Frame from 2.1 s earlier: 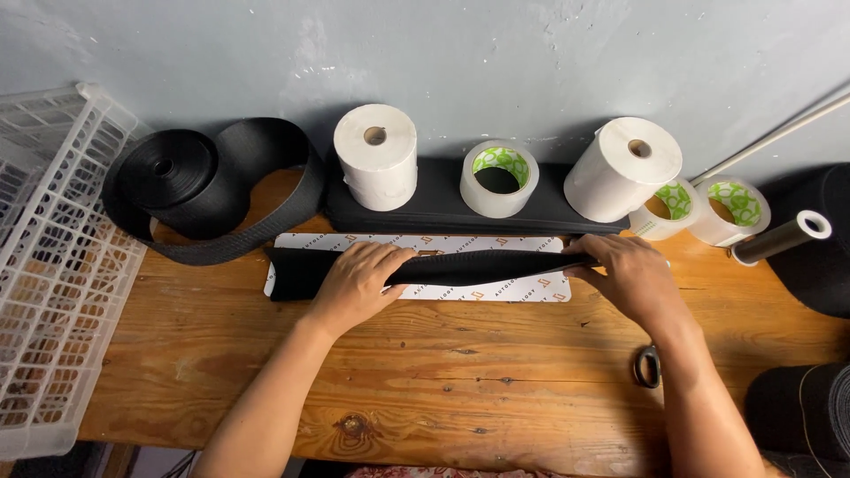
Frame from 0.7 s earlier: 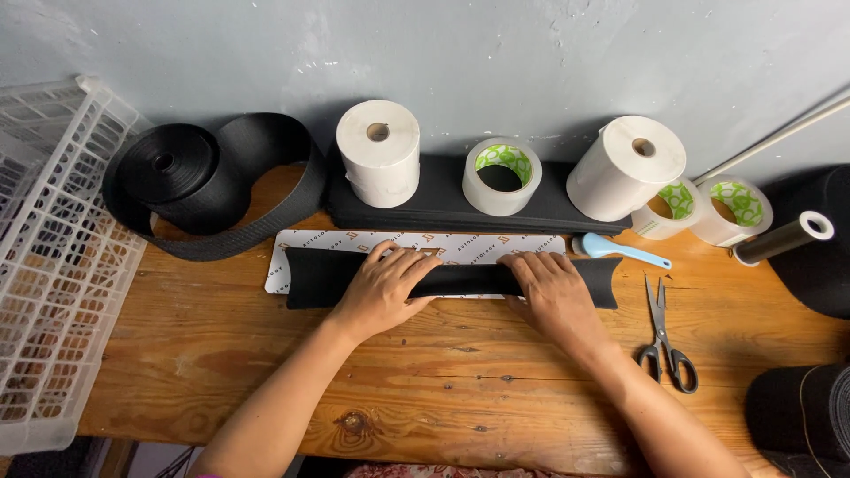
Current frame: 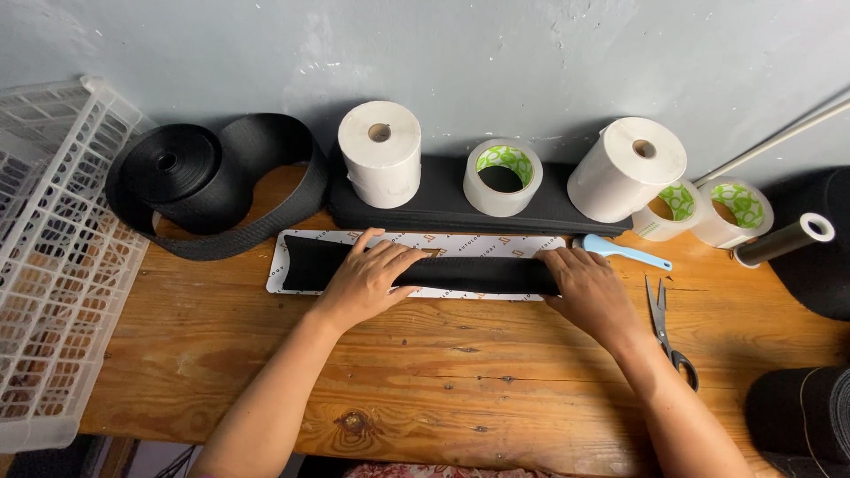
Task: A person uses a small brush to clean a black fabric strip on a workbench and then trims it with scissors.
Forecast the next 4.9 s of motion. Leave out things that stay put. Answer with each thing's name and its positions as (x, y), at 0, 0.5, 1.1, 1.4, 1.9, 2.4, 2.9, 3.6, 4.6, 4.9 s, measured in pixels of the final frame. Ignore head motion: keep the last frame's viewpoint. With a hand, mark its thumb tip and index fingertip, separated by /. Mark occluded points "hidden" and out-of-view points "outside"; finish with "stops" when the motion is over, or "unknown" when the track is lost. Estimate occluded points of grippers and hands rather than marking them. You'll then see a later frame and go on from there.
black fabric strip: (445, 274) (455, 276) (454, 276) (454, 276) (454, 281) (456, 281) (442, 272) (433, 279) (448, 295) (444, 292)
left hand: (417, 287)/(424, 255) (425, 297)/(438, 251) (402, 273)/(395, 219) (433, 292)/(437, 244) (451, 321)/(458, 274) (449, 312)/(457, 273) (463, 311)/(475, 268) (465, 294)/(465, 277) (475, 303)/(481, 284) (479, 305)/(484, 286)
right hand: (548, 300)/(542, 259) (585, 311)/(586, 256) (605, 268)/(618, 215) (555, 271)/(549, 249) (527, 285)/(528, 248) (590, 282)/(591, 266) (567, 280)/(568, 269) (564, 278)/(565, 263) (516, 304)/(509, 282) (493, 304)/(494, 287)

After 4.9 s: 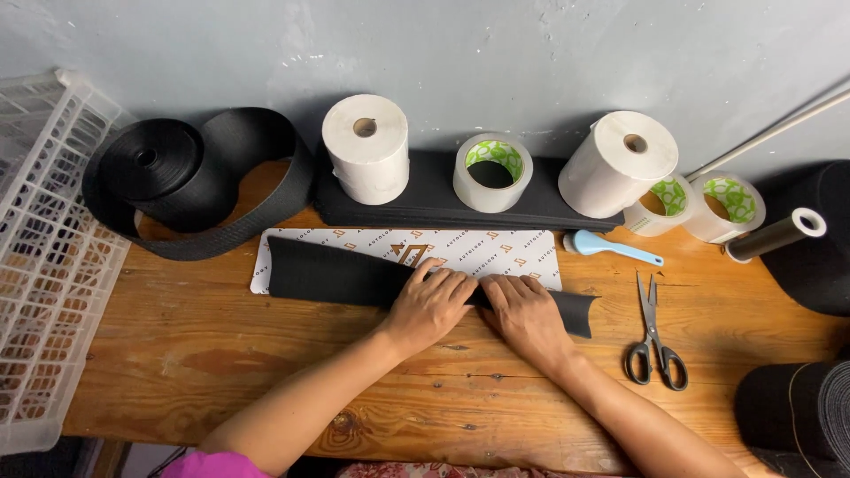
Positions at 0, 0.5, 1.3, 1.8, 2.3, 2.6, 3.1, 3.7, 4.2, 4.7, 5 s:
black fabric strip: (434, 291) (426, 280) (416, 273) (431, 283) (466, 275) (478, 285) (491, 292) (491, 293) (490, 290) (494, 290) (493, 298)
left hand: (470, 303)/(475, 284) (462, 285)/(461, 277) (445, 276)/(443, 266) (468, 289)/(462, 284) (446, 282)/(449, 265) (458, 291)/(462, 275) (462, 298)/(465, 285) (419, 291)/(420, 279) (366, 281)/(367, 274) (394, 300)/(404, 270) (473, 301)/(473, 293)
right hand: (485, 302)/(485, 285) (505, 287)/(506, 286) (554, 281)/(554, 275) (492, 294)/(491, 290) (522, 278)/(524, 277) (487, 296)/(490, 276) (485, 298)/(487, 286) (490, 290)/(493, 293) (490, 290)/(494, 291) (494, 291)/(497, 294) (490, 298)/(490, 298)

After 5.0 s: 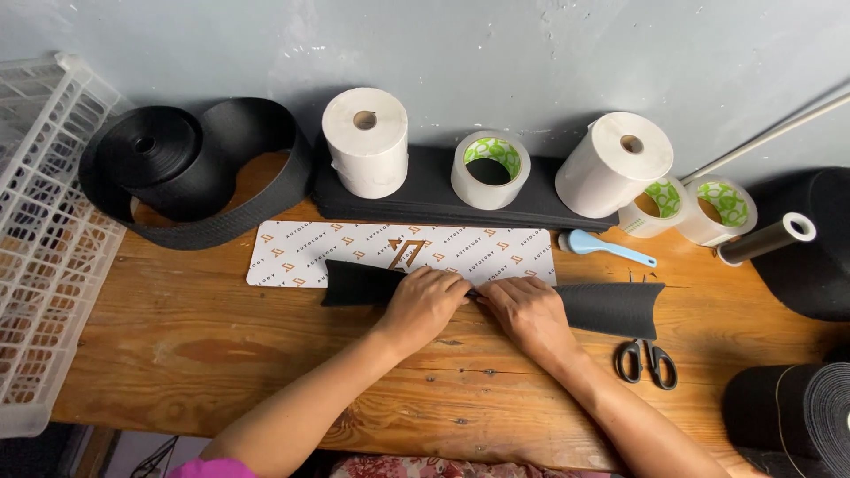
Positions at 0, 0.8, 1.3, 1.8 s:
black fabric strip: (489, 295) (449, 283) (429, 274) (423, 271)
left hand: (468, 298)/(469, 289) (424, 282)/(427, 282) (408, 275)/(410, 272) (402, 272)/(405, 260)
right hand: (485, 294)/(486, 295) (502, 286)/(502, 287) (503, 287)/(506, 277) (506, 287)/(505, 272)

